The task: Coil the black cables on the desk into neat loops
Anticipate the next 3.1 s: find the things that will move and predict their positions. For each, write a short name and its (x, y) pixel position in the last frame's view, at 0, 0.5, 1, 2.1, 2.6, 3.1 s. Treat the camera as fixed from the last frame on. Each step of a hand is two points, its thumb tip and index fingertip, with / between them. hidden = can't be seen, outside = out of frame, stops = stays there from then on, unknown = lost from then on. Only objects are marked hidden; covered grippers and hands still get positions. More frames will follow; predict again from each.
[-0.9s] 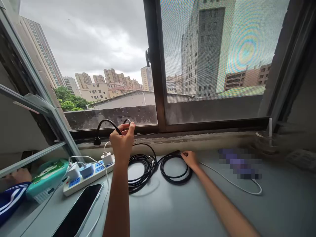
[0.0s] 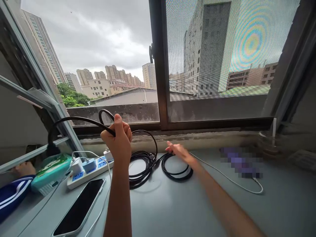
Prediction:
black HDMI cable: (110, 128) (126, 132) (163, 122) (185, 151) (204, 157) (197, 151)
left hand: (123, 111)/(124, 137) (96, 123)/(104, 149) (120, 117)/(130, 127) (178, 124)/(188, 149) (178, 133)/(173, 119) (178, 126)/(168, 145)
right hand: (168, 143)/(166, 153) (165, 133)/(165, 136) (211, 107)/(196, 103) (181, 148)/(180, 147) (198, 129)/(197, 136) (194, 135)/(195, 119)

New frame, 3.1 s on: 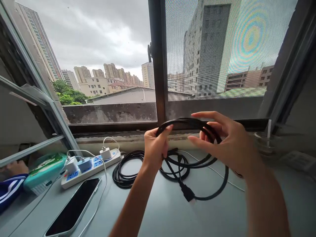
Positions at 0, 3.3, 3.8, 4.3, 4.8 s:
black HDMI cable: (193, 151) (156, 131) (161, 132) (185, 138) (174, 135)
left hand: (174, 127)/(164, 145) (145, 123)/(146, 117) (158, 130)/(157, 128) (180, 129)/(165, 148) (163, 124)/(147, 143)
right hand: (189, 136)/(191, 119) (155, 163)/(172, 176) (172, 132)/(175, 119) (192, 123)/(196, 135) (184, 128)/(186, 126)

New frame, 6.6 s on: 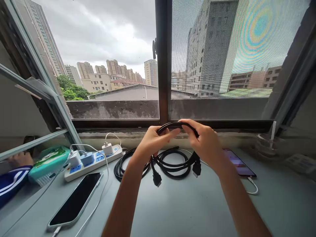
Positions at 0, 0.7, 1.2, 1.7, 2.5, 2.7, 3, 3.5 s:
black HDMI cable: (175, 145) (183, 149) (182, 151) (186, 150) (179, 138) (176, 147) (176, 159) (176, 161)
left hand: (182, 130)/(165, 141) (176, 118)/(163, 139) (174, 116)/(164, 141) (177, 117)/(167, 144) (167, 122)/(166, 135) (168, 132)/(167, 142) (167, 151)/(165, 150) (167, 155)/(164, 153)
right hand: (185, 126)/(178, 123) (184, 126)/(177, 118) (183, 125)/(177, 118) (188, 128)/(181, 120) (187, 128)/(185, 116) (183, 138)/(180, 130) (179, 148)/(180, 146) (180, 154)/(181, 151)

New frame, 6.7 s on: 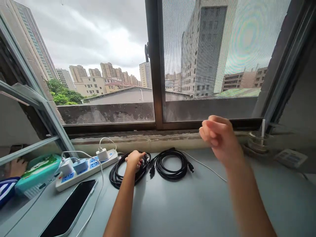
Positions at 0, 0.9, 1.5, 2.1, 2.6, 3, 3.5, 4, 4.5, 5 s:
black HDMI cable: (129, 169) (128, 165) (118, 138) (119, 141) (191, 145) (195, 140) (177, 135) (168, 141) (166, 149) (178, 165)
left hand: (148, 153)/(143, 159) (139, 144)/(137, 149) (133, 123)/(134, 120) (162, 128)/(163, 121) (200, 164)/(194, 168) (168, 141)/(167, 117) (152, 126)/(152, 133) (130, 117)/(132, 121) (143, 122)/(147, 123) (158, 152)/(169, 143)
right hand: (206, 122)/(220, 140) (241, 108)/(250, 134) (157, 153)/(167, 167) (168, 126)/(152, 134) (179, 131)/(173, 121) (192, 144)/(185, 131) (193, 121)/(186, 120) (198, 120)/(195, 122) (200, 113)/(191, 116) (252, 105)/(233, 104)

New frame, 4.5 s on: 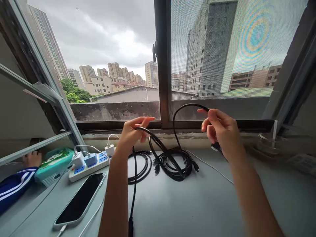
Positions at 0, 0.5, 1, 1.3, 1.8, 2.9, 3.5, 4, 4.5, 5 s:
black HDMI cable: (173, 145) (188, 159) (172, 149) (173, 145) (183, 141) (185, 130) (191, 124) (193, 124) (185, 129) (171, 130)
left hand: (151, 119)/(154, 120) (165, 148)/(175, 139) (143, 140)/(142, 130) (144, 133)/(142, 121) (163, 131)/(156, 137) (145, 112)/(152, 122) (148, 115)/(150, 121) (131, 114)/(134, 122) (169, 124)/(164, 129) (145, 122)/(143, 125)
right hand: (208, 110)/(198, 113) (264, 103)/(243, 102) (271, 111)/(263, 109) (261, 111)/(254, 111) (255, 102)/(241, 102) (213, 113)/(213, 111) (219, 115)/(220, 112) (240, 107)/(246, 106) (205, 113)/(212, 110) (236, 104)/(240, 103)

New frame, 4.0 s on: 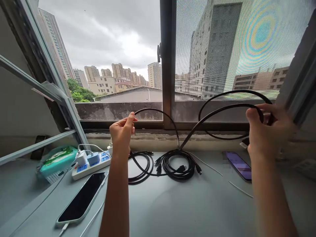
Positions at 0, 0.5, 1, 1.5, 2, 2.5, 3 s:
black HDMI cable: (197, 125) (189, 130) (175, 131) (171, 139) (194, 147) (182, 134) (187, 136)
left hand: (135, 113)/(137, 122) (173, 125)/(167, 129) (149, 122)/(146, 125) (142, 124)/(140, 131) (189, 133)/(180, 130) (166, 119)/(167, 129) (170, 120)/(167, 129)
right hand: (246, 109)/(252, 108) (210, 114)/(217, 111) (242, 106)/(246, 105) (238, 110)/(236, 109) (198, 134)/(190, 124) (199, 122)/(203, 109) (198, 123)/(194, 118)

